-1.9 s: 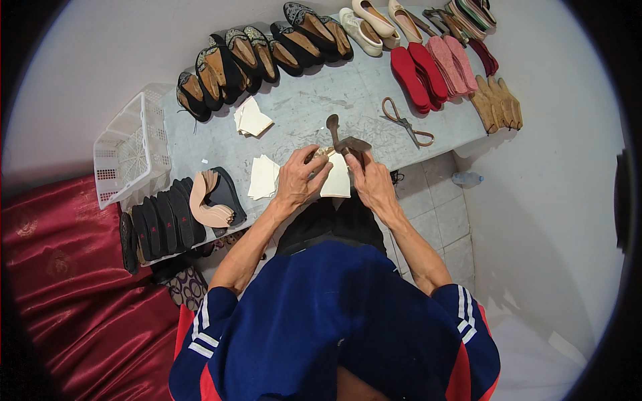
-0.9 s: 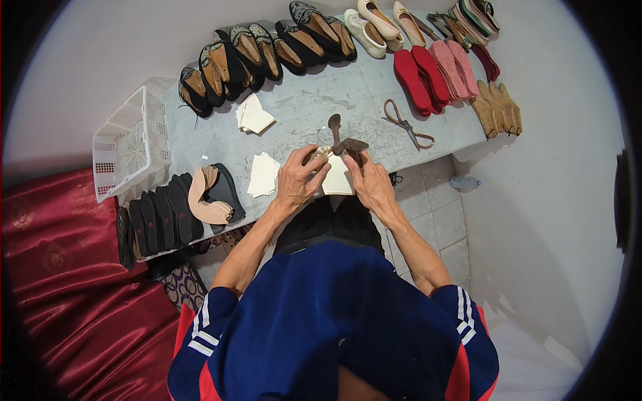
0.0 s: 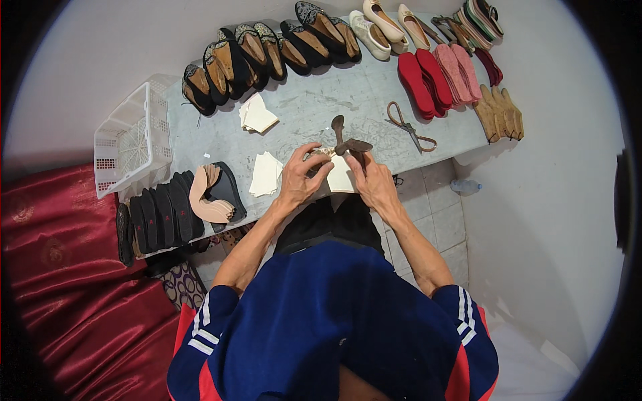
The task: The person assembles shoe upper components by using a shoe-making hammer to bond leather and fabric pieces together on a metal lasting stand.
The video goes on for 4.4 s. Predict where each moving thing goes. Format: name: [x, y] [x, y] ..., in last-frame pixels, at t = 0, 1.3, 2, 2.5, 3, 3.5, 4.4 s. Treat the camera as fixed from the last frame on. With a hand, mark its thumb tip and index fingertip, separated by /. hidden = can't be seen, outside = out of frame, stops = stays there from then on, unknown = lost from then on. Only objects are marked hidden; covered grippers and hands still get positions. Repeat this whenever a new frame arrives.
shoemaker's hammer with wooden handle: [356, 152] [352, 157] [349, 159] [345, 164] [342, 163] [341, 168] [390, 144]
white fabric piece: [340, 176] [338, 175] [337, 174] [336, 175] [335, 174] [338, 169] [305, 152]
left hand: [329, 166]/[326, 158] [328, 170]/[325, 161] [327, 171]/[322, 163] [328, 170]/[323, 163] [328, 171]/[320, 160] [327, 169]/[310, 150] [284, 157]/[290, 154]
right hand: [349, 159]/[355, 152] [346, 165]/[352, 154] [342, 167]/[348, 154] [340, 172]/[349, 160] [338, 172]/[347, 165] [334, 178]/[346, 171] [321, 160]/[335, 126]

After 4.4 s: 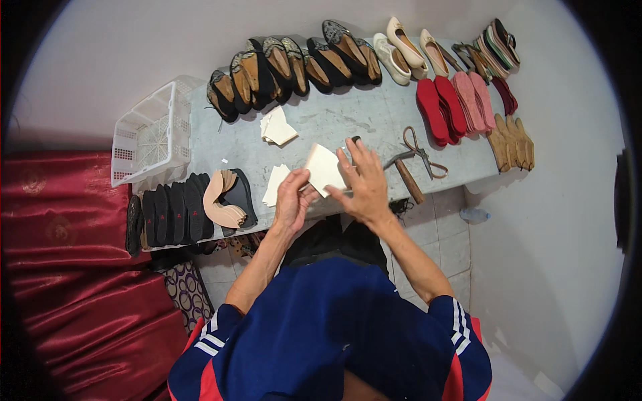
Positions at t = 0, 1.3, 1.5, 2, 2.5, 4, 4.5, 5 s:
metal lasting stand: [345, 182] [347, 170] [351, 172] [371, 186] [326, 266] [376, 167] [367, 180] [362, 182]
white fabric piece: [323, 168] [282, 127] stops
left hand: [303, 170]/[308, 168] [327, 170]/[339, 166] [289, 167]/[322, 160] [307, 203]/[342, 202] [274, 294]/[306, 285] [315, 167]/[343, 169] [324, 184]/[338, 175] [363, 239]/[377, 230]
right hand: [338, 178]/[354, 146] [366, 185]/[377, 155] [387, 168]/[395, 153] [364, 150]/[371, 129] [357, 231]/[334, 213] [395, 217]/[393, 213] [430, 188]/[430, 179] [363, 250]/[365, 228]

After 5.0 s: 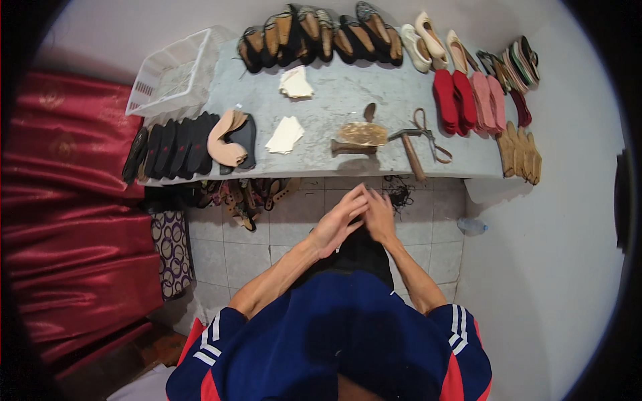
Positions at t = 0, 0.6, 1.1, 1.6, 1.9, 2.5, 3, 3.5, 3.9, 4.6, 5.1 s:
metal lasting stand: [361, 136] [361, 136] [361, 136] [361, 136] [361, 136] [338, 140] [346, 135] stops
white fabric piece: [285, 135] [285, 135] [285, 135] [285, 135] [283, 131] [271, 116] [341, 136] [342, 141] [343, 143] [343, 142] [352, 139]
left hand: [349, 194]/[365, 191] [340, 213]/[355, 203] [298, 158]/[298, 150] [277, 137]/[274, 120] [276, 136]/[272, 121] [271, 122]/[269, 108] [334, 141]/[333, 130] [336, 141]/[340, 127] [335, 142]/[339, 131] [335, 145]/[338, 137] [341, 142]/[344, 135]
right hand: [349, 215]/[355, 194] [339, 224]/[346, 197] [426, 148]/[402, 149] [394, 143]/[404, 136] [353, 147]/[358, 119] [337, 151]/[337, 125] [351, 137]/[349, 130] [350, 136]/[351, 132] [350, 140]/[350, 134] [347, 146]/[352, 141] [399, 150]/[411, 145]

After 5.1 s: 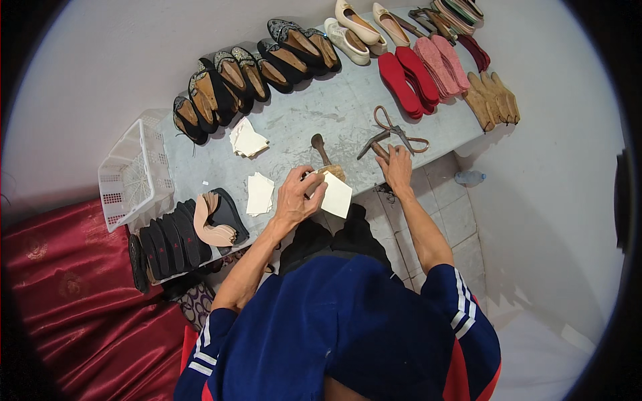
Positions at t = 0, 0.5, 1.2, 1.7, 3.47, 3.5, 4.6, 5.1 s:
shoemaker's hammer with wooden handle: [381, 152] [351, 172] [348, 174] [348, 173] [337, 177] [335, 178] [331, 178] [330, 181]
white fabric piece: [334, 195] [336, 194] [336, 195] [337, 192] [331, 189] [331, 189] [327, 186] [327, 181]
left hand: [323, 185]/[322, 177] [325, 185]/[323, 173] [324, 190]/[318, 180] [327, 186]/[320, 176] [321, 188]/[313, 181] [321, 189]/[314, 181] [322, 192]/[312, 184] [320, 189]/[300, 172]
right hand: [379, 155]/[389, 145] [350, 181]/[358, 180] [347, 180]/[353, 178] [344, 180]/[349, 176] [336, 184]/[343, 178] [335, 185]/[342, 179] [330, 191]/[338, 184] [326, 193]/[333, 183]

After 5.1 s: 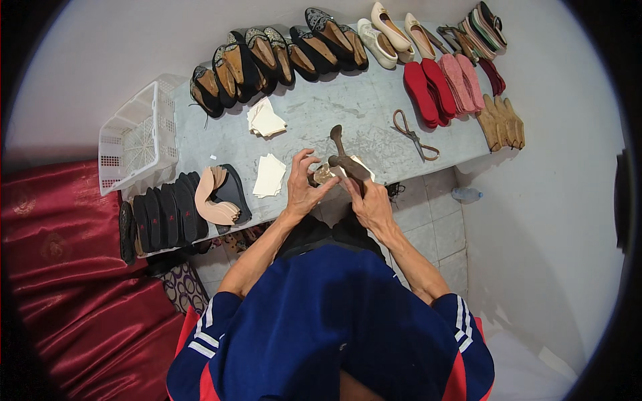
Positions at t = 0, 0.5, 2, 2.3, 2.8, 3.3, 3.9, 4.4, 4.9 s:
shoemaker's hammer with wooden handle: [352, 170] [375, 168] [370, 148] [371, 149] [369, 148] [361, 145] [364, 167] [366, 164] [365, 161]
white fabric piece: [342, 172] [343, 170] [335, 191] [336, 191] [335, 192] [332, 191] [346, 190] stops
left hand: [335, 179]/[319, 158] [329, 183]/[334, 168] [338, 174]/[341, 165] [338, 174]/[341, 167] [337, 176]/[341, 168] [338, 175]/[338, 168] [343, 174]/[342, 165] [344, 172]/[340, 164] [340, 177]/[337, 170]
right hand: [344, 182]/[350, 174] [360, 174]/[368, 169] [348, 158]/[358, 159] [346, 163]/[360, 162] [346, 165]/[361, 161] [346, 164]/[366, 159] [361, 174]/[367, 165] stops

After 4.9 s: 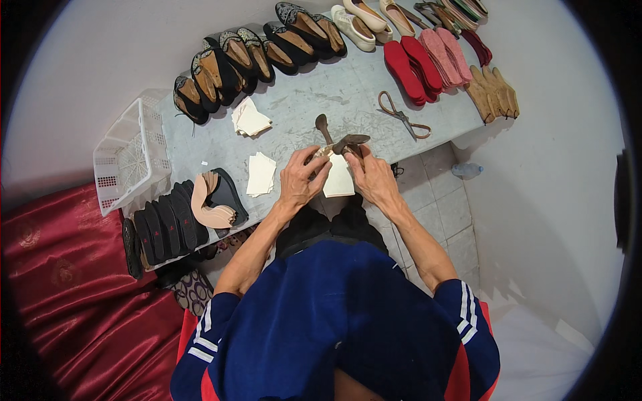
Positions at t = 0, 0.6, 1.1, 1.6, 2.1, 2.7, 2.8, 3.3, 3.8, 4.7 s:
shoemaker's hammer with wooden handle: [353, 147] [351, 149] [350, 147] [349, 150] [350, 149] [346, 154] [349, 150] [348, 150] [344, 152] [342, 158]
right hand: [349, 157]/[357, 152] [347, 157]/[354, 150] [347, 156]/[353, 149] [344, 160]/[351, 153] [345, 159]/[352, 152] [342, 162]/[348, 151] [342, 161]/[348, 151] [343, 159]/[349, 150] [340, 162]/[345, 150] [338, 167]/[343, 152]

